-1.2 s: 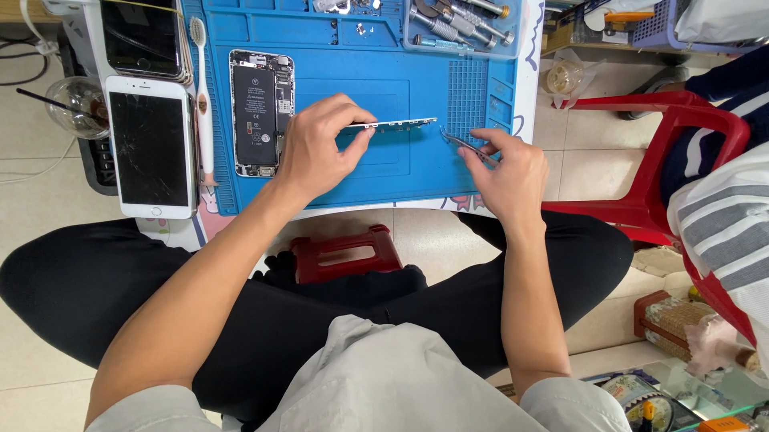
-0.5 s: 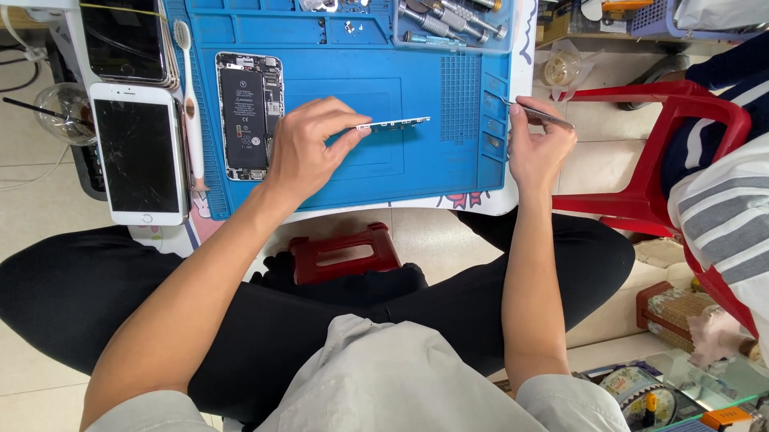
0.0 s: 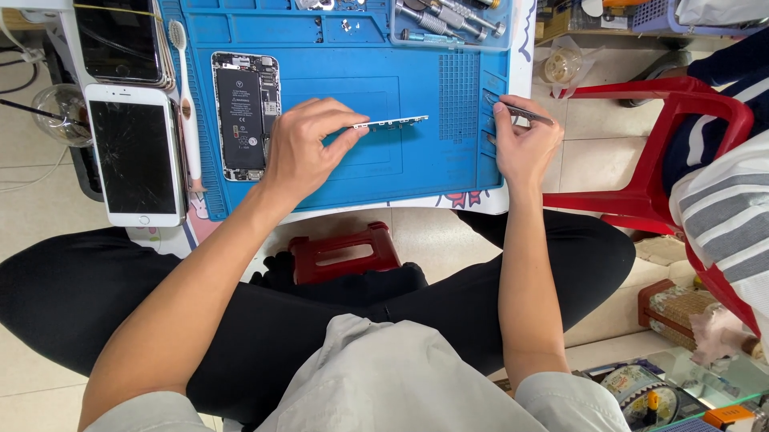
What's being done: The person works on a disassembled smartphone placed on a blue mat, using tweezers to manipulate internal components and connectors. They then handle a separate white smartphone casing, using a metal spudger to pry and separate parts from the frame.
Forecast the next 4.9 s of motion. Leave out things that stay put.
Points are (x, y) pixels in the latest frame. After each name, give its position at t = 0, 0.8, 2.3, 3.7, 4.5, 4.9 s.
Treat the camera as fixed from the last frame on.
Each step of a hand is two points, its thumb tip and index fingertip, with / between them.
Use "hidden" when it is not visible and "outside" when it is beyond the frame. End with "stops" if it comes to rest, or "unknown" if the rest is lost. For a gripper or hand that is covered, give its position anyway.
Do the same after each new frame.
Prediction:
white phone screen assembly: (380, 124) (377, 124) (367, 133) stops
curved metal tweezers: (521, 112) (509, 115) (421, 128) (412, 155) (408, 140) (402, 142)
right hand: (501, 108)/(502, 99) (477, 106)/(475, 98) (389, 130)/(384, 128) (380, 136)/(372, 139) stops

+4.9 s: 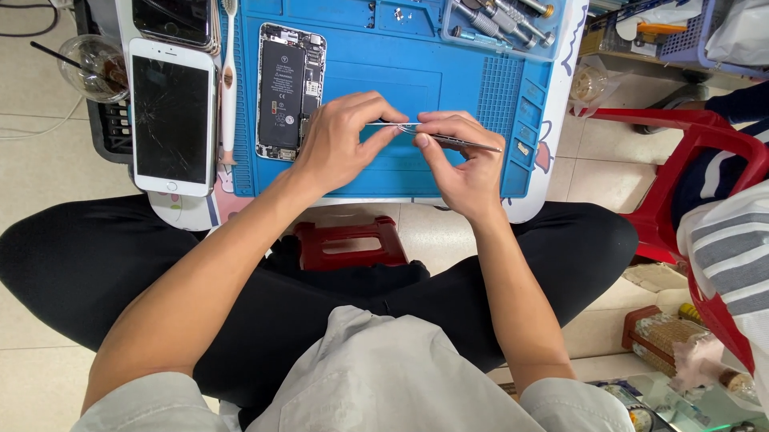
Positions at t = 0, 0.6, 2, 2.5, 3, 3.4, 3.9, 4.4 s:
white phone screen assembly: (406, 124) (409, 124) (416, 122) (417, 120) (416, 115) stops
curved metal tweezers: (452, 139) (451, 140) (525, 121) (482, 145) (485, 135) stops
silver precision screwdriver: (506, 23) (506, 23) (506, 23) (506, 23) (506, 23) (506, 23) (506, 17) (592, 42)
left hand: (396, 126)/(404, 124) (397, 126)/(402, 124) (398, 122)/(402, 120) (400, 122)/(404, 120) (404, 116)/(403, 112) (401, 107)/(402, 103) stops
right hand: (418, 133)/(417, 132) (422, 132)/(419, 130) (503, 94)/(497, 88) (497, 131)/(481, 121) (542, 73)/(531, 73) (523, 27)/(532, 18) (517, 29)/(526, 29) (575, 40)/(577, 40)

